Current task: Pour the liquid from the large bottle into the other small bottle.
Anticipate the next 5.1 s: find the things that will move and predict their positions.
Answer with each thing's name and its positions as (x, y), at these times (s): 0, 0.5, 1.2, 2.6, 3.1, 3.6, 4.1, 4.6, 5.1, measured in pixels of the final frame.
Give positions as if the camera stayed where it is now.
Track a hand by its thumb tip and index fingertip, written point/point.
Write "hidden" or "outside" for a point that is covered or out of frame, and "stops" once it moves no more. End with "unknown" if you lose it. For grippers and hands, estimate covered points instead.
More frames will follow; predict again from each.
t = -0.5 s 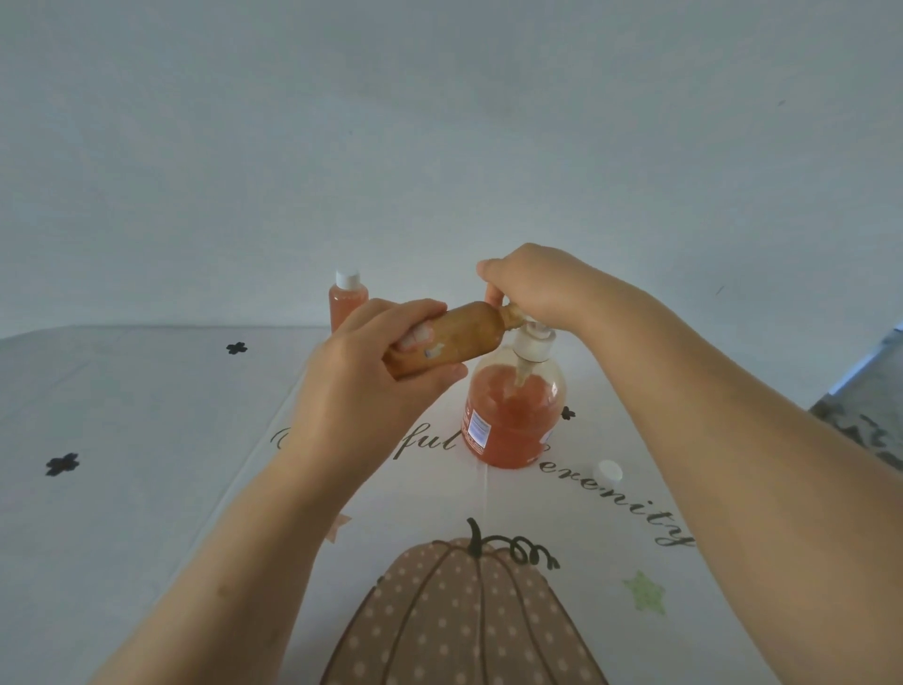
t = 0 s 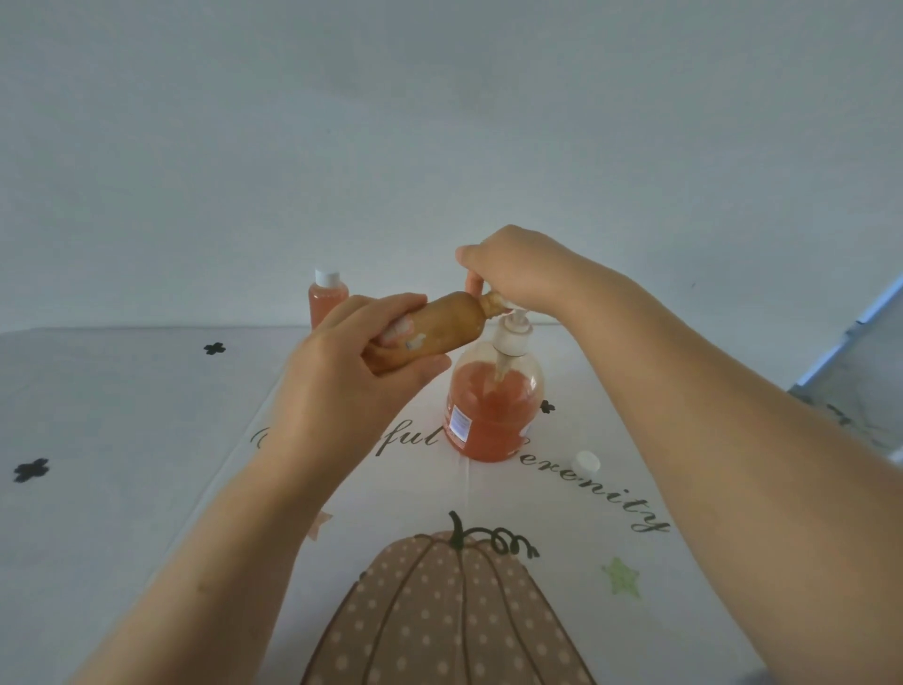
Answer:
right hand: (464, 255)/(462, 299) (482, 272)/(470, 308) (468, 271)/(470, 312) (463, 255)/(471, 295) (457, 238)/(477, 291) (467, 255)/(475, 295) (464, 249)/(474, 292) (459, 237)/(478, 292) (470, 252)/(465, 280)

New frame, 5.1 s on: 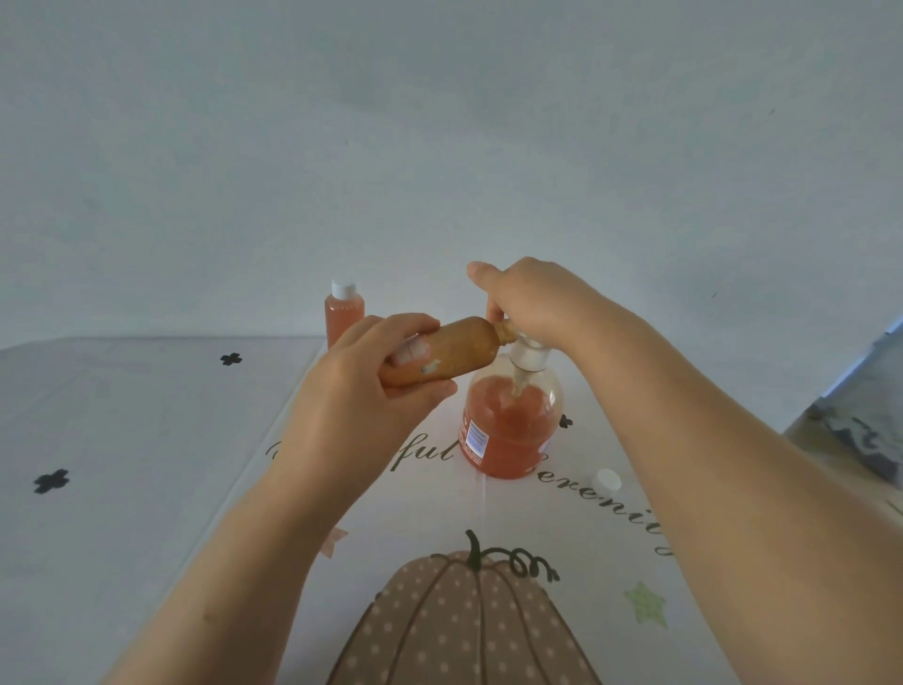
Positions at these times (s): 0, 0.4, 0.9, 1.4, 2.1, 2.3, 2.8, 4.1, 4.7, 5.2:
right hand: (488, 265)/(482, 292) (478, 252)/(494, 304) (487, 242)/(501, 300) (492, 260)/(493, 309) (493, 266)/(494, 308) (493, 260)/(490, 299) (492, 264)/(488, 293) (484, 246)/(495, 301) (492, 257)/(496, 305) (515, 295)/(501, 302)

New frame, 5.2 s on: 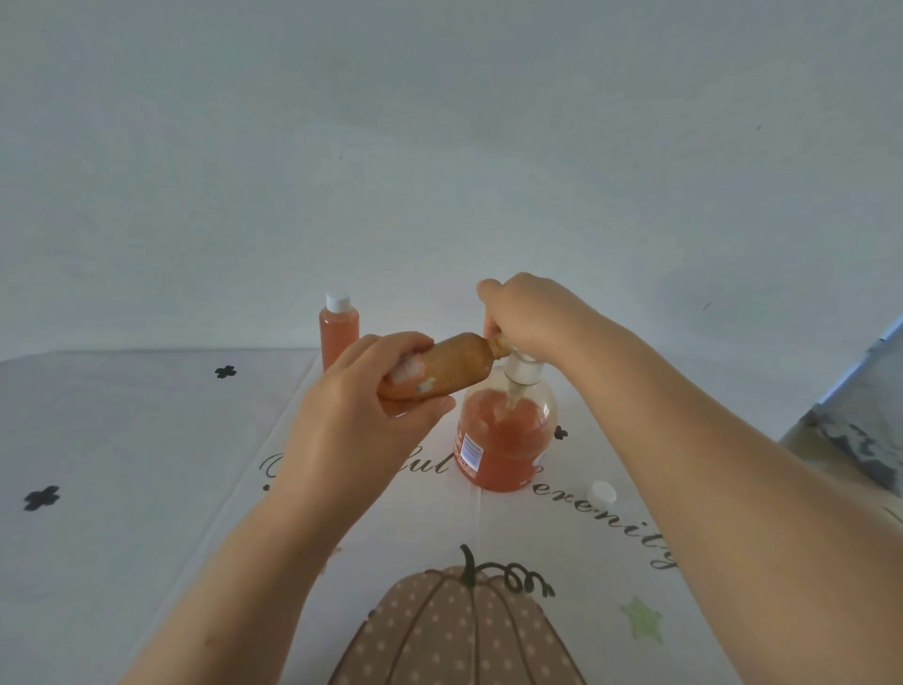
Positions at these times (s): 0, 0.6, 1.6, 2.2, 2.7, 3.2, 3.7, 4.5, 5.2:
right hand: (508, 308)/(495, 315) (516, 305)/(500, 315) (499, 297)/(488, 311) (501, 291)/(491, 308) (486, 271)/(495, 321) (491, 287)/(489, 317) (480, 280)/(494, 320) (489, 285)/(492, 317) (484, 279)/(489, 318)

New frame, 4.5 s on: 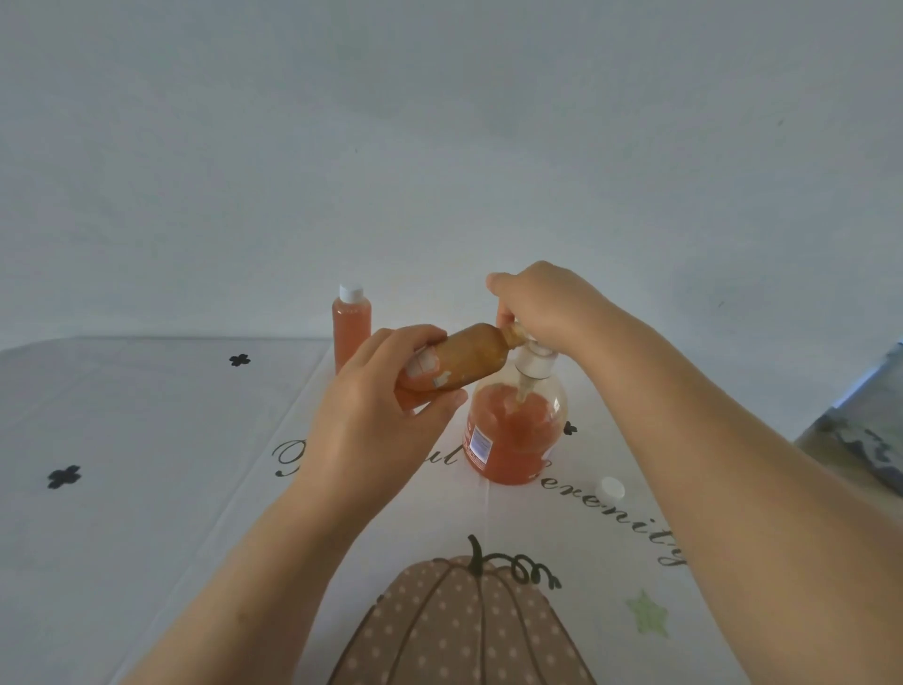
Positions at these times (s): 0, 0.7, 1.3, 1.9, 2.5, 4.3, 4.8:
right hand: (502, 278)/(504, 311) (496, 273)/(501, 311) (491, 261)/(498, 306) (490, 272)/(500, 314) (487, 303)/(496, 324) (486, 262)/(501, 313) (481, 275)/(494, 317)

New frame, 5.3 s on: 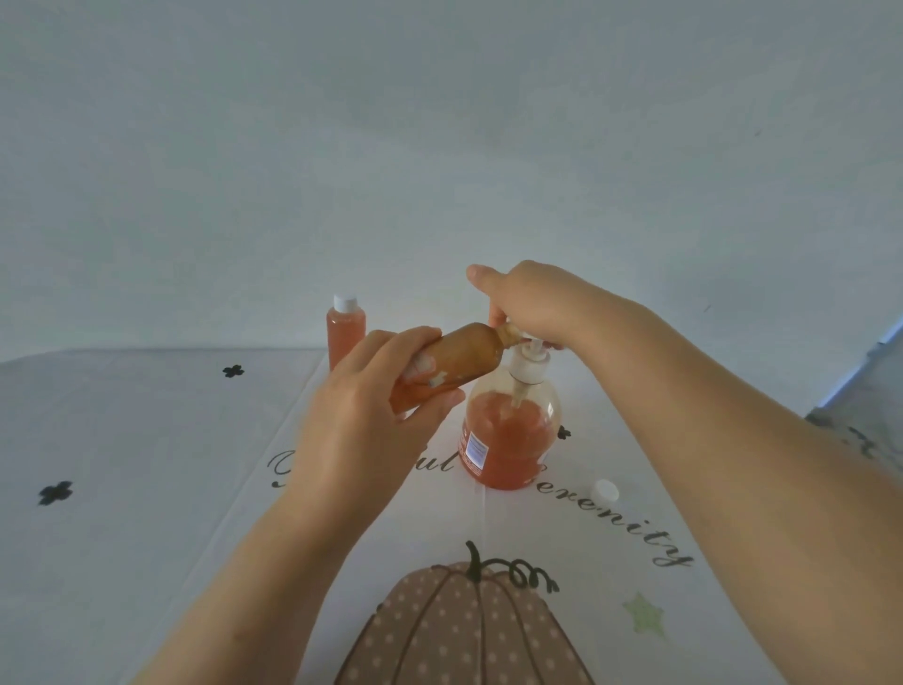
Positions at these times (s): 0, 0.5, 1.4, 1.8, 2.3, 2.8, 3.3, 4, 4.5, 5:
right hand: (480, 269)/(486, 302) (475, 265)/(495, 320) (487, 269)/(491, 319) (488, 241)/(488, 279) (513, 282)/(510, 304) (514, 269)/(509, 294) (513, 277)/(508, 302) (513, 279)/(510, 306) (507, 265)/(506, 298) (509, 254)/(511, 288)

